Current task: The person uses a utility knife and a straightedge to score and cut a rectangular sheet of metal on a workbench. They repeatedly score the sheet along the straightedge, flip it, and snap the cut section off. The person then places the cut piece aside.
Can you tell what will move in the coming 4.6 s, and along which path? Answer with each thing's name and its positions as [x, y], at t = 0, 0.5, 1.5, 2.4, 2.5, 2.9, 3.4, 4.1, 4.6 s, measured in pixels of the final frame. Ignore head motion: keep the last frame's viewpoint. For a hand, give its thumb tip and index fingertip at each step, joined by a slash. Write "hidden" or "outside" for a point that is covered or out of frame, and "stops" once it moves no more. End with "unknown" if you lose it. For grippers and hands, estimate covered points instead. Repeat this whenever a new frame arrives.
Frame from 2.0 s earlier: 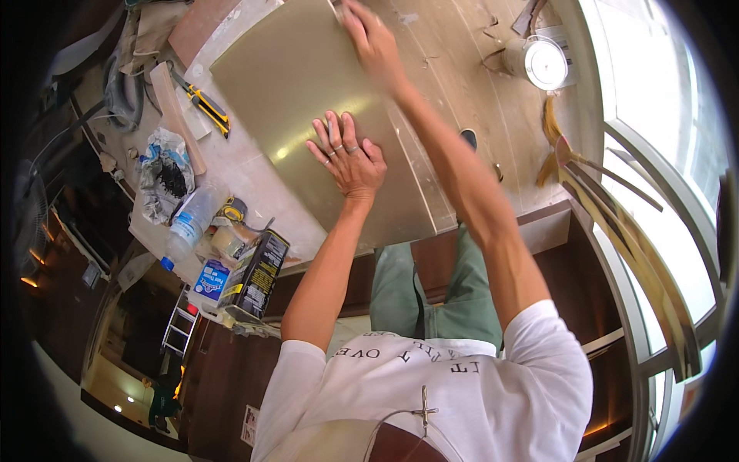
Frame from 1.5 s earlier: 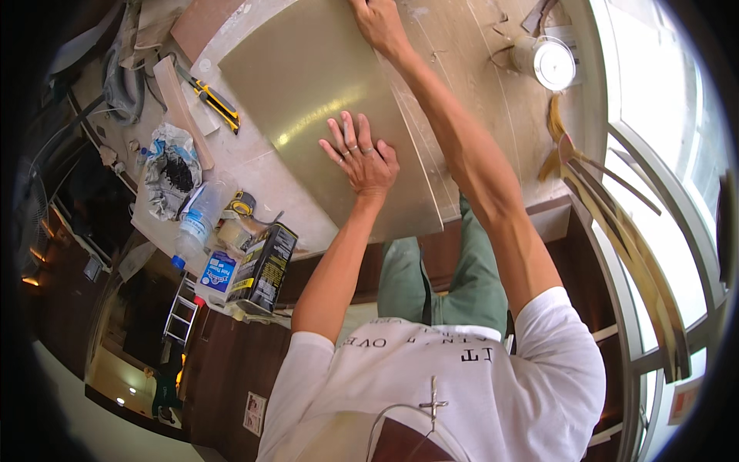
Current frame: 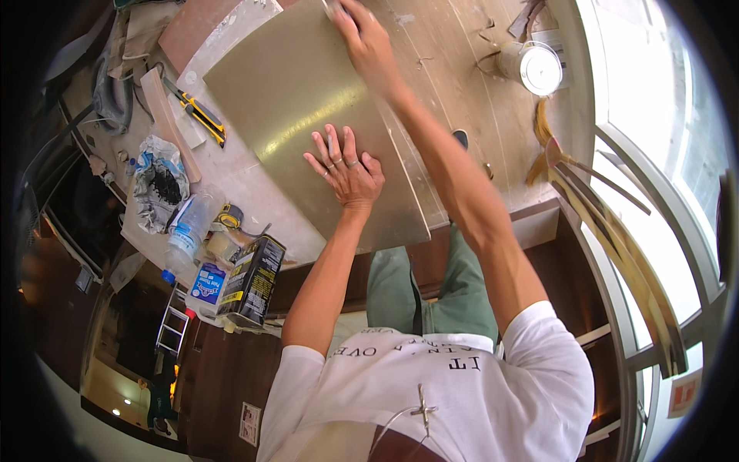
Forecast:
brass-colored metal panel: [314, 121] [314, 121] [314, 121] [314, 121] [314, 121] [314, 121] [314, 121] [330, 146] [352, 143]
black-faced sanding block: [335, 12] [355, 56] [390, 142] [417, 200] [431, 226] [431, 226] [438, 252] [421, 249] [460, 234]
right hand: [344, 22]/[347, 2] [333, 12]/outside [395, 156]/[393, 131] [417, 209]/[417, 188] [423, 220]/[423, 200] [425, 228]/[426, 209] [440, 251]/[439, 235] [420, 240]/[423, 226] [465, 225]/[459, 221]

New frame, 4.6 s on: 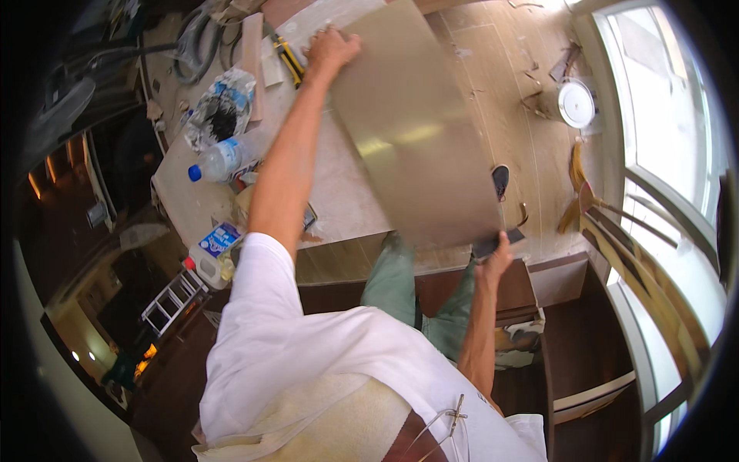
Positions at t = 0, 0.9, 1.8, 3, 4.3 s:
black-faced sanding block: [497, 243] [536, 72] [514, 141] [515, 120] [517, 138]
left hand: [354, 37]/[333, 30] [326, 171]/[304, 176] [391, 104]/[372, 82] stops
right hand: [503, 232]/[496, 230] [523, 69]/[527, 57] [517, 148]/[517, 128] [520, 125]/[515, 112] [519, 137]/[512, 127]

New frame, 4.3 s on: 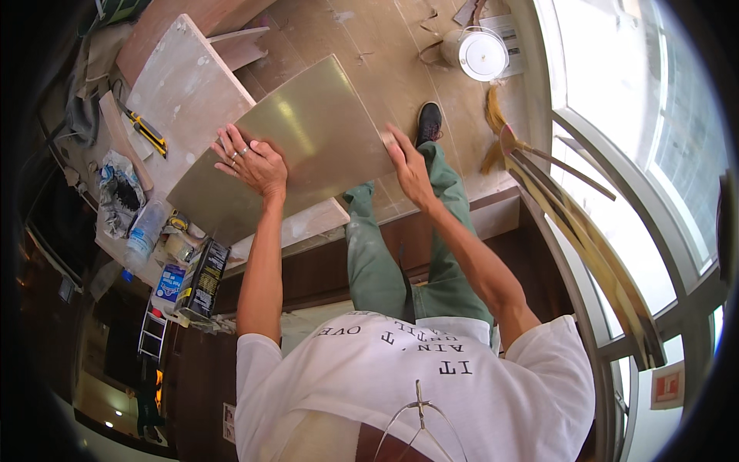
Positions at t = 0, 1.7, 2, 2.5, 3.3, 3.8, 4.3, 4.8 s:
black-faced sanding block: [389, 140] [394, 156] [388, 146] [397, 150] [412, 49] [367, 77] [355, 84] [472, 101]
right hand: [388, 143]/[385, 124] [388, 151]/[386, 131] [388, 150]/[384, 128] [394, 134]/[391, 116] [402, 41]/[394, 36] [363, 89]/[369, 53] [340, 102]/[363, 60] [455, 102]/[474, 85]

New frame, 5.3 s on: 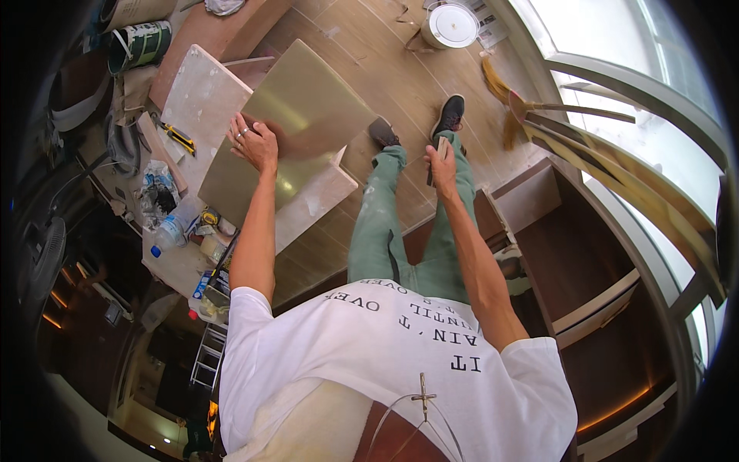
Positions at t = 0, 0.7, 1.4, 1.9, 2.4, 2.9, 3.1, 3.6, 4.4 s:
brass-colored metal panel: [286, 129] [272, 146] [282, 149] [290, 147] [281, 139] [293, 99] [284, 105] [276, 118] [258, 127]
black-faced sanding block: [438, 159] [445, 168] [374, 166] [380, 157] [373, 111] [341, 33] [307, 30] [269, 36] [298, 93]
left hand: [257, 124]/[238, 115] [262, 142]/[243, 132] [235, 164]/[218, 162] [240, 157]/[223, 157] [236, 155]/[225, 156] [265, 167]/[257, 172] [276, 178]/[269, 185] [288, 185]/[285, 191] [216, 79]/[199, 75]
right hand: [428, 147]/[440, 139] [434, 156]/[444, 148] [375, 153]/[363, 153] [378, 142]/[379, 126] [378, 98]/[372, 90] [335, 19]/[329, 22] [298, 17]/[296, 22] [258, 28]/[260, 30] [286, 94]/[305, 86]

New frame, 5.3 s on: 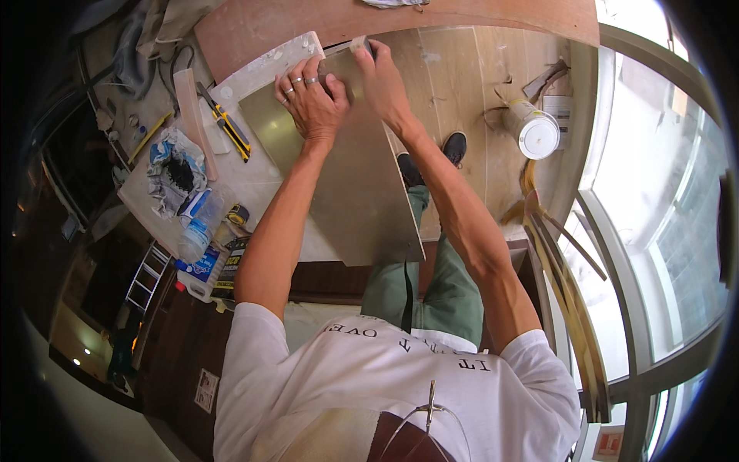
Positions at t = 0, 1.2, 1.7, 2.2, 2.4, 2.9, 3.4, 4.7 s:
black-faced sanding block: [361, 49] [361, 37] [377, 101] [400, 162] [394, 144] [377, 97] [395, 159] [424, 143]
left hand: [330, 78]/[317, 57] [334, 79]/[320, 59] [328, 84]/[313, 66] [325, 81]/[312, 63] [331, 74]/[318, 56] [325, 73]/[313, 55] [319, 74]/[307, 58] [310, 61]/[298, 41]
right hand: [362, 50]/[370, 43] [361, 50]/[370, 48] [369, 99]/[378, 88] [395, 164]/[402, 150] [356, 60]/[369, 54] [374, 117]/[384, 101] [392, 168]/[400, 152] [420, 156]/[426, 133]

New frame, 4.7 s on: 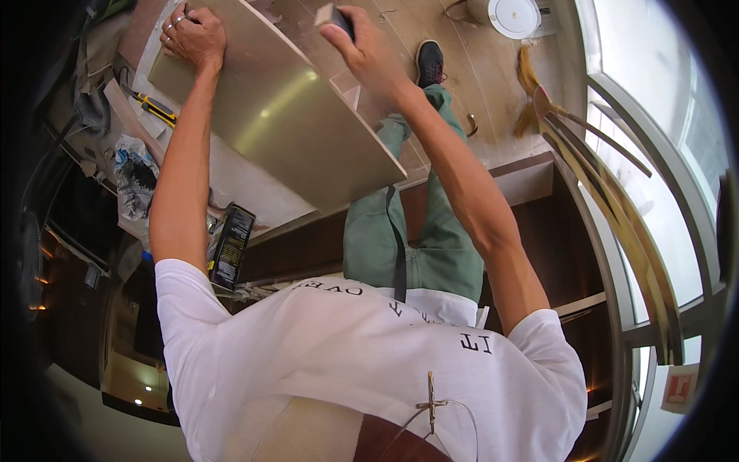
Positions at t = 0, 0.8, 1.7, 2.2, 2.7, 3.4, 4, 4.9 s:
black-faced sanding block: [334, 21] [356, 91] [396, 154] [393, 149] [365, 97] [370, 108] [398, 149] [422, 179]
left hand: [195, 10]/[183, 3] [326, 121]/[308, 95] [320, 124]/[303, 101] [324, 123]/[307, 99] [326, 118]/[310, 93] [325, 122]/[310, 96] stops
right hand: [323, 31]/[341, 16] [357, 102]/[359, 77] [392, 160]/[393, 137] [389, 155]/[391, 133] [367, 118]/[371, 89] [367, 118]/[371, 94] [391, 154]/[392, 132] [419, 185]/[420, 167]

